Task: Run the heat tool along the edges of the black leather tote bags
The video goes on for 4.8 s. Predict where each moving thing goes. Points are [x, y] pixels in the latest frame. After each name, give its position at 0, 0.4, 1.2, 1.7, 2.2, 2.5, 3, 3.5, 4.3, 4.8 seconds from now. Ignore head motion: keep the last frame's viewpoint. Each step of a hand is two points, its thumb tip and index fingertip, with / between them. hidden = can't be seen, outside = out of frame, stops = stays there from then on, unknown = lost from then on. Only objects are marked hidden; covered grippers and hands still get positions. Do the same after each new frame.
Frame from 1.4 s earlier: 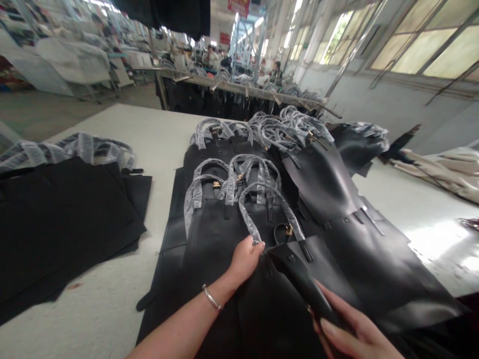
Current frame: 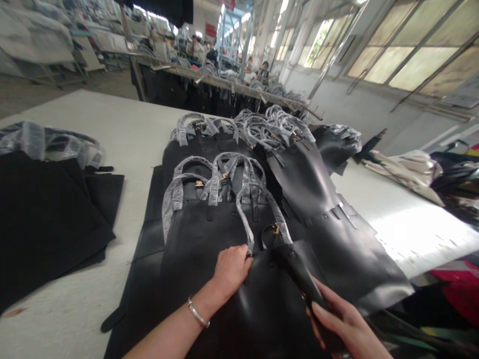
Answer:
black handheld heat tool: [308, 289] [322, 292] [338, 283] [339, 285] [269, 310] [258, 301] [260, 306] [265, 294] [290, 313] [284, 304]
black leather tote bag with wrapped handles: [268, 297] [271, 297] [273, 293] [274, 293] [274, 302] [273, 300] [278, 305] [281, 305] stops
left hand: [251, 258]/[248, 260] [251, 258]/[248, 259] [250, 256]/[247, 259] [253, 262]/[245, 257] [218, 290]/[217, 272] [217, 288]/[224, 271] [223, 294]/[230, 274] [227, 294]/[232, 267] [230, 287]/[237, 291] [228, 294]/[236, 293]
right hand: [318, 302]/[309, 277] [329, 298]/[318, 281] [332, 274]/[324, 265] [347, 303]/[333, 273] [281, 349]/[262, 294] [269, 328]/[253, 283] [266, 325]/[253, 279] [276, 320]/[262, 272] [309, 353]/[285, 297] [293, 337]/[278, 291]

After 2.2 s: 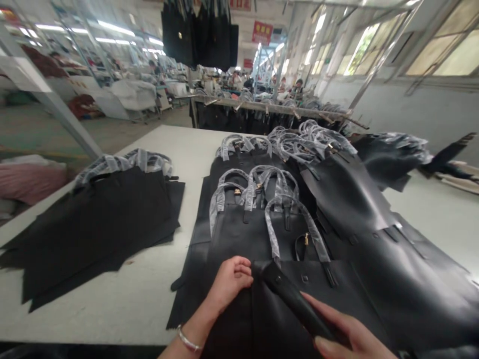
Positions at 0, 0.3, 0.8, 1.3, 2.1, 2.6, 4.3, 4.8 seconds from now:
black handheld heat tool: [301, 306] [289, 294] [292, 299] [297, 289] [323, 317] [317, 309] hidden hidden
black leather tote bag with wrapped handles: [307, 307] [305, 303] [310, 308] [314, 311] [317, 314] [315, 315] [303, 275] [309, 278]
left hand: [252, 282]/[251, 267] [252, 279]/[258, 267] [258, 285]/[264, 270] [261, 286]/[265, 266] [263, 283]/[269, 289] [261, 289]/[269, 291] [305, 228]/[304, 221] [300, 220]/[309, 232]
right hand: [311, 337]/[293, 294] [299, 316]/[285, 281] [297, 309]/[285, 277] [307, 309]/[294, 273] [342, 352]/[318, 305] [326, 336]/[311, 298] unknown

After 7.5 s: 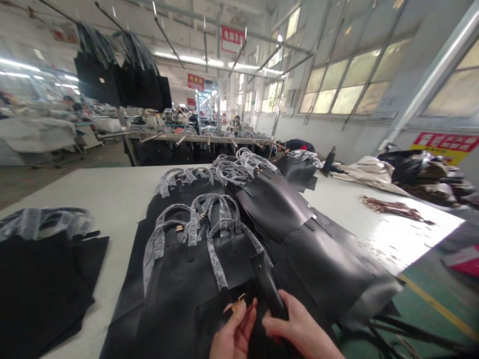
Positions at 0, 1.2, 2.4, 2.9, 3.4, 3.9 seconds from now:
black handheld heat tool: hidden [259, 296] [277, 299] [278, 318] [279, 342] [282, 330]
black leather tote bag with wrapped handles: [251, 309] [261, 332] [250, 343] [254, 351] [257, 348] [259, 344]
left hand: [245, 306]/[241, 302] [249, 320]/[254, 320] [241, 307]/[242, 319] [257, 320]/[251, 308] [255, 325]/[254, 308] [224, 296]/[225, 277]

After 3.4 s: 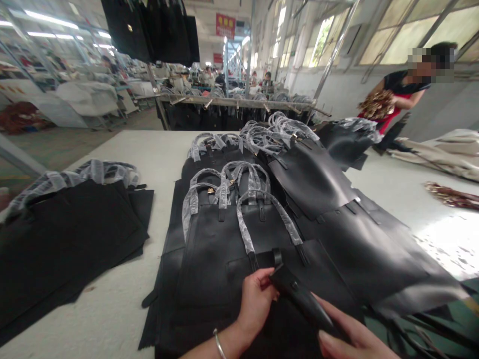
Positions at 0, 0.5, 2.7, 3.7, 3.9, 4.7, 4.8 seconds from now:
black handheld heat tool: [308, 307] [310, 297] [386, 321] [321, 290] [310, 278] [329, 279] [333, 271]
black leather tote bag with wrapped handles: [283, 304] [284, 301] hidden [267, 285] [265, 287] [268, 278] [265, 277]
left hand: [283, 286]/[282, 272] [252, 256]/[253, 240] unknown
right hand: [315, 325]/[302, 291] [311, 311]/[307, 285] [391, 337]/[374, 302] [318, 291]/[310, 283] [307, 277]/[304, 264] [324, 279]/[323, 259] [331, 272]/[330, 255]

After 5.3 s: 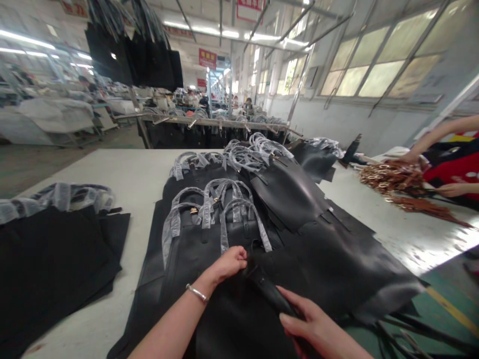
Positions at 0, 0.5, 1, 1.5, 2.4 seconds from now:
black handheld heat tool: [278, 300] [278, 290] [255, 306] [238, 279] [247, 271]
black leather tote bag with wrapped handles: [251, 299] [251, 302] [247, 302] [243, 304] [246, 285]
left hand: [243, 266]/[246, 262] [241, 260]/[244, 258] [206, 283]/[196, 262] [207, 285]/[195, 258] [220, 280]/[222, 280]
right hand: [277, 312]/[273, 286] [276, 300]/[276, 274] [253, 318]/[249, 292] [231, 284]/[234, 264] [243, 282]/[243, 258]

